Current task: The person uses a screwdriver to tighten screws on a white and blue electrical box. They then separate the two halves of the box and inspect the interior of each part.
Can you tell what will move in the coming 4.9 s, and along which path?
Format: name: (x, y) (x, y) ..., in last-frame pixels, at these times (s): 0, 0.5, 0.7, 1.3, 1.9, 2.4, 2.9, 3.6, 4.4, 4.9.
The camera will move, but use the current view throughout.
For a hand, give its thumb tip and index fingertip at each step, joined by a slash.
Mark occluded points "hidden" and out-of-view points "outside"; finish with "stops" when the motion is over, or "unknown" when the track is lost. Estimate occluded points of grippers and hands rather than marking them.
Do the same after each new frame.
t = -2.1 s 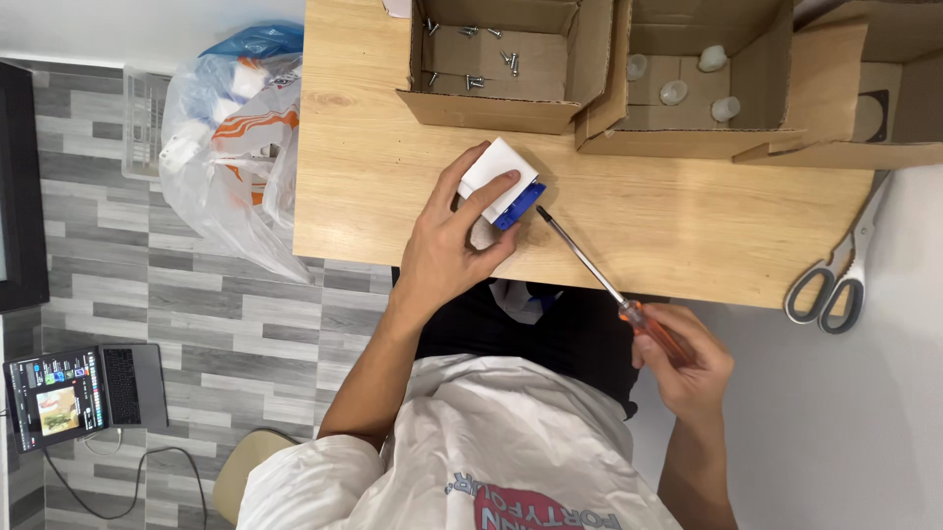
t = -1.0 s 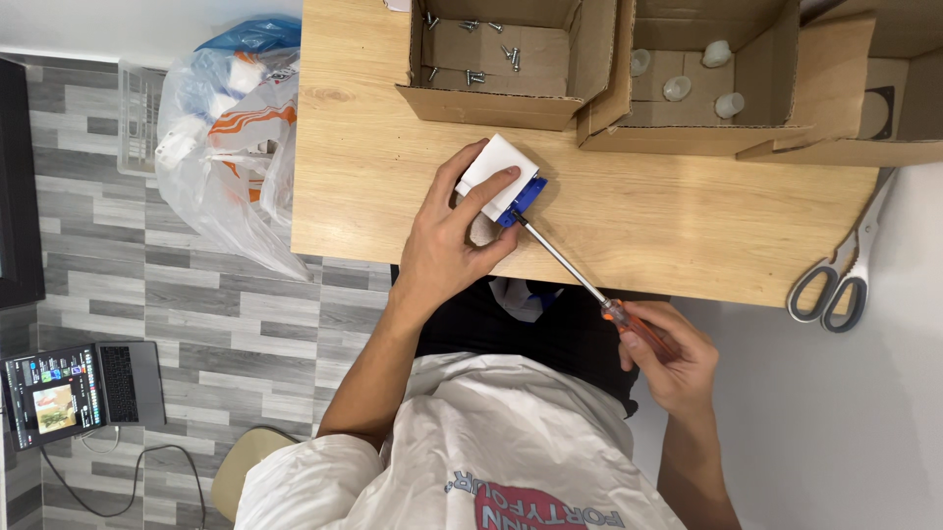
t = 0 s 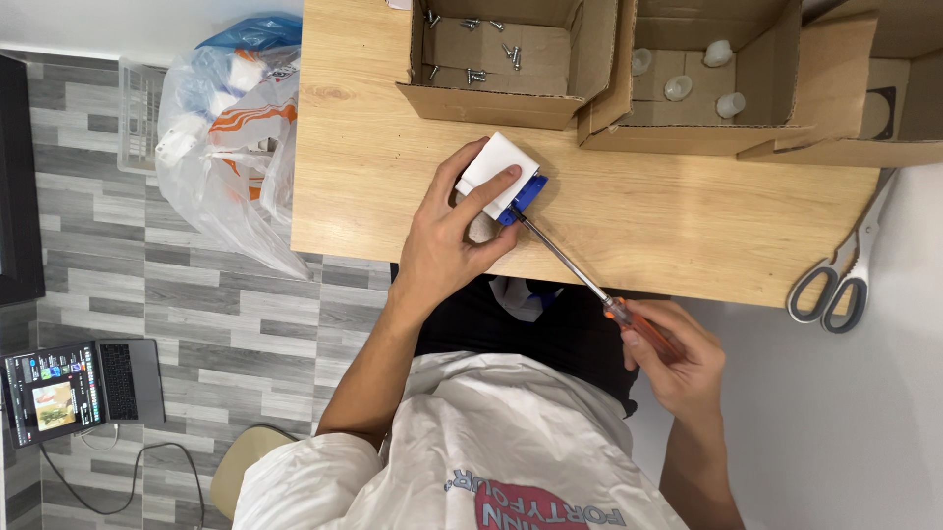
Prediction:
orange-handled screwdriver: (598, 291) (603, 294) (607, 295) (605, 292) (605, 294) (611, 290) (609, 291) (610, 289) (614, 285) (621, 293)
right hand: (632, 333)/(632, 304) (628, 330)/(636, 305) (624, 330)/(635, 310) (627, 322)/(630, 318) (645, 330)/(640, 301) (662, 325)/(658, 308) (647, 332)/(657, 304) (667, 323)/(655, 301) (720, 320)/(666, 294) (641, 341)/(669, 338)

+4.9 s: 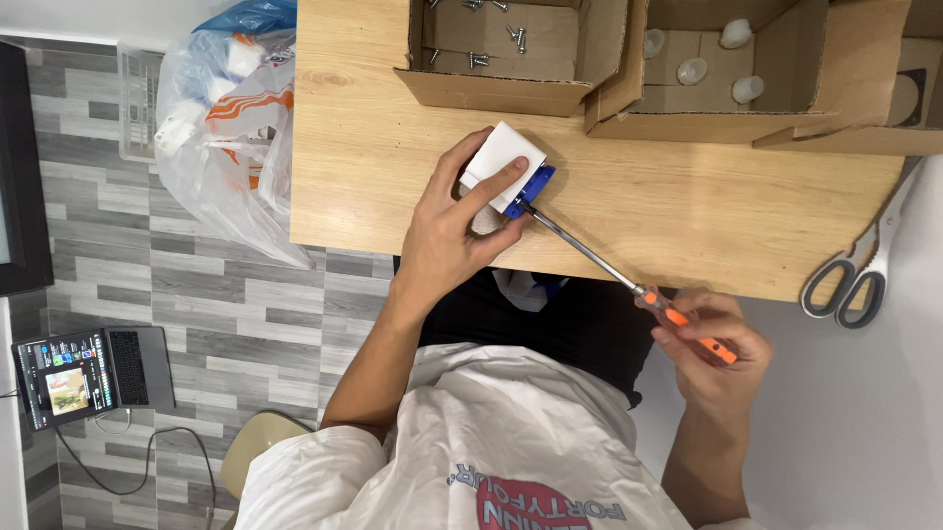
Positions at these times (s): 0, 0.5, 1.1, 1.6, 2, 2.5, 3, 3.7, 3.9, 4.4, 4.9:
right hand: (649, 335)/(678, 332) (692, 319)/(660, 295) (655, 341)/(672, 315) (710, 326)/(653, 294) (673, 347)/(665, 307) (692, 360)/(679, 295) (667, 341)/(676, 307) (681, 316)/(670, 294) (661, 327)/(674, 305) (708, 313)/(672, 288) (650, 324)/(672, 313)

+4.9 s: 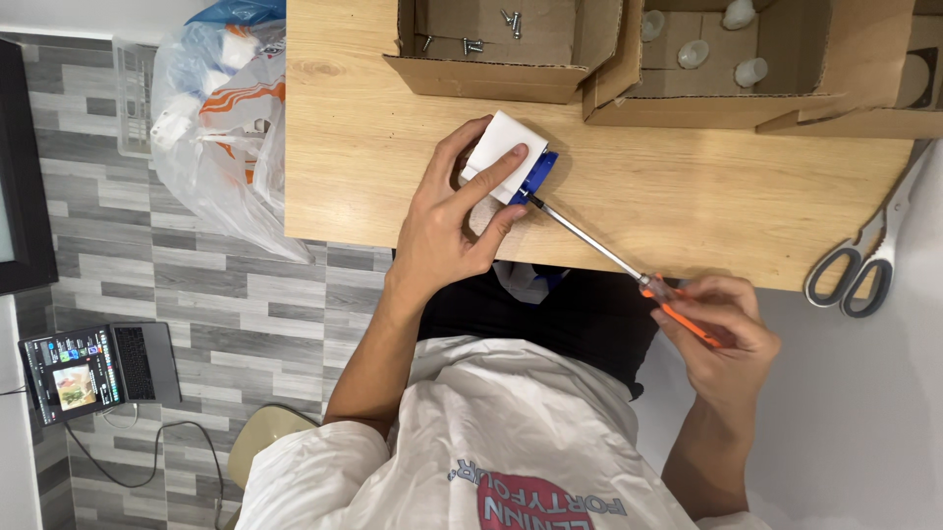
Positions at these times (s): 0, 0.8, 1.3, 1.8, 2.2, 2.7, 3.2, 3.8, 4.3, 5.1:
orange-handled screwdriver: (632, 274) (634, 274) (631, 275) (641, 276) (644, 284) (640, 289) (645, 285) (660, 256) (656, 250) (651, 251)
small silver screw: (525, 193) (525, 193) (523, 191) (529, 195) (533, 205) (535, 225) outside hidden hidden hidden
left hand: (524, 201)/(520, 150) (524, 201)/(523, 148) (525, 205)/(526, 148) (525, 202)/(521, 149) (523, 219)/(521, 183) (534, 226)/(536, 213) (494, 20)/outside (548, 198)/(526, 120) (544, 190)/(536, 125) (542, 190)/(538, 130)
right hand: (653, 316)/(675, 305) (662, 325)/(687, 304) (687, 311)/(680, 286) (666, 323)/(680, 337) (675, 335)/(692, 351) (673, 337)/(691, 355) (677, 336)/(697, 351) (705, 304)/(710, 289) (712, 294)/(707, 275) (714, 292)/(694, 273)

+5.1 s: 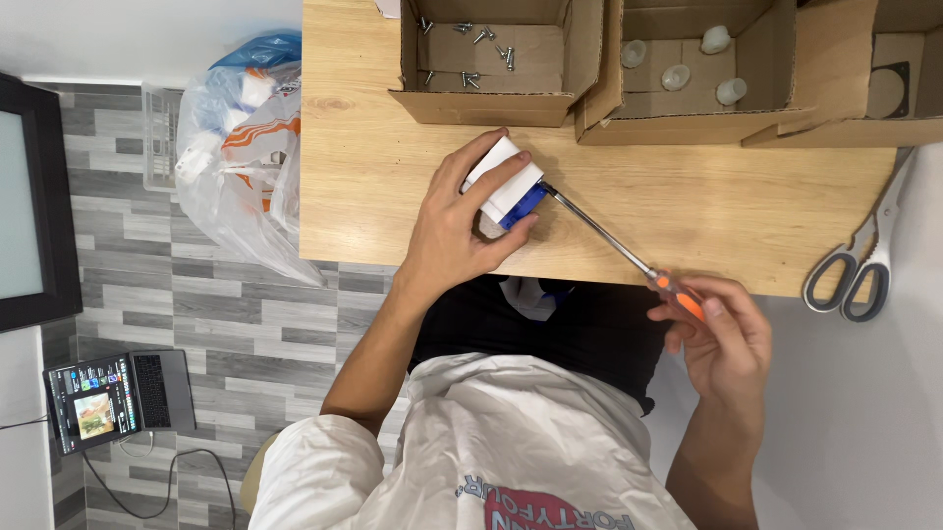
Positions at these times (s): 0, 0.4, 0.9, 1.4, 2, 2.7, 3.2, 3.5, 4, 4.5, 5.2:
right hand: (705, 303)/(685, 286) (678, 321)/(672, 285) (668, 323)/(674, 284) (651, 316)/(667, 298) (656, 317)/(661, 287) (665, 320)/(666, 294) (653, 325)/(691, 306) (700, 311)/(673, 293) (659, 325)/(678, 309) (674, 318)/(679, 291) (695, 309)/(671, 292)

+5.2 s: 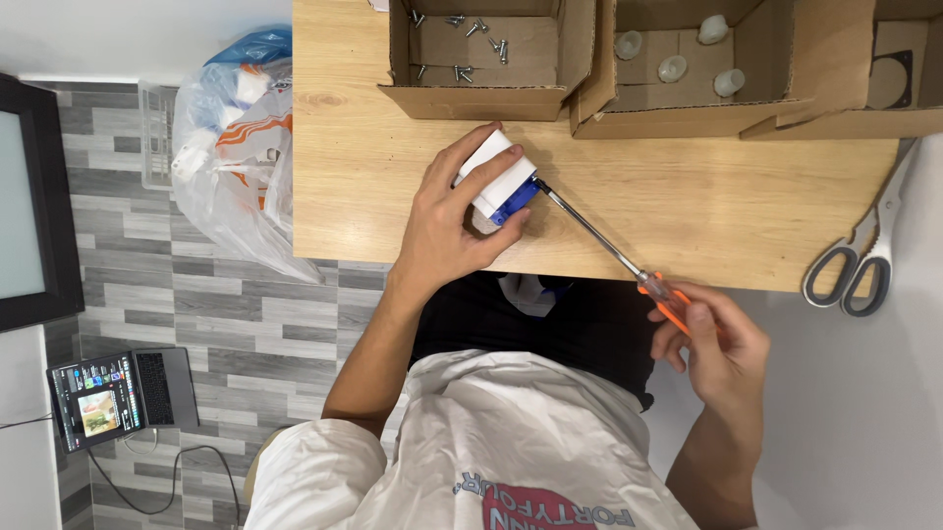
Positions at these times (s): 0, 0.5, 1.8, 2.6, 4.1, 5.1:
right hand: (694, 306)/(670, 288) (660, 319)/(679, 306) (710, 298)/(682, 278) (706, 298)/(690, 278) (680, 311)/(686, 282) (658, 313)/(672, 286)

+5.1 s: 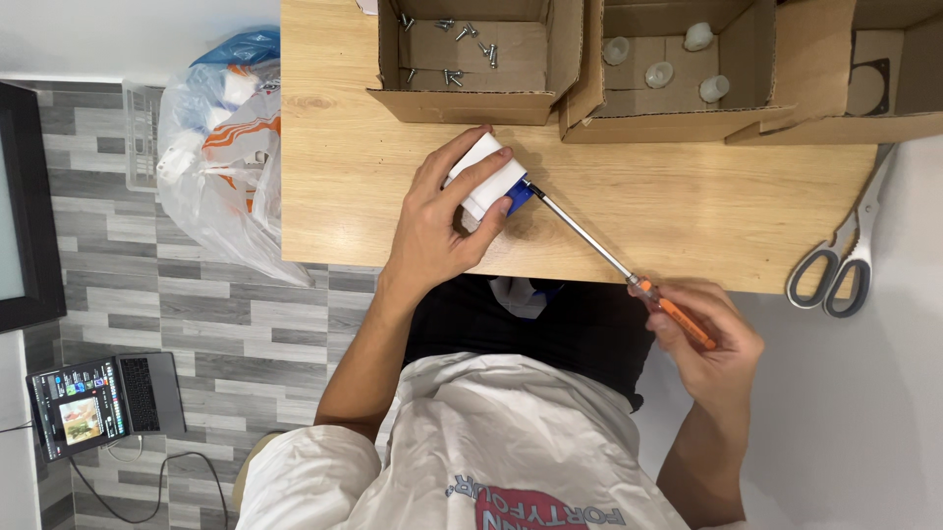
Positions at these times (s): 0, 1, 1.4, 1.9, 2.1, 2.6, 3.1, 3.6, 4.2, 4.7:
right hand: (649, 313)/(663, 286) (660, 306)/(670, 284) (645, 311)/(681, 286) (657, 308)/(680, 285) (663, 307)/(683, 280) (665, 309)/(680, 289) (667, 309)/(677, 294) (670, 306)/(677, 287) (657, 313)/(679, 289) (677, 302)/(677, 277)

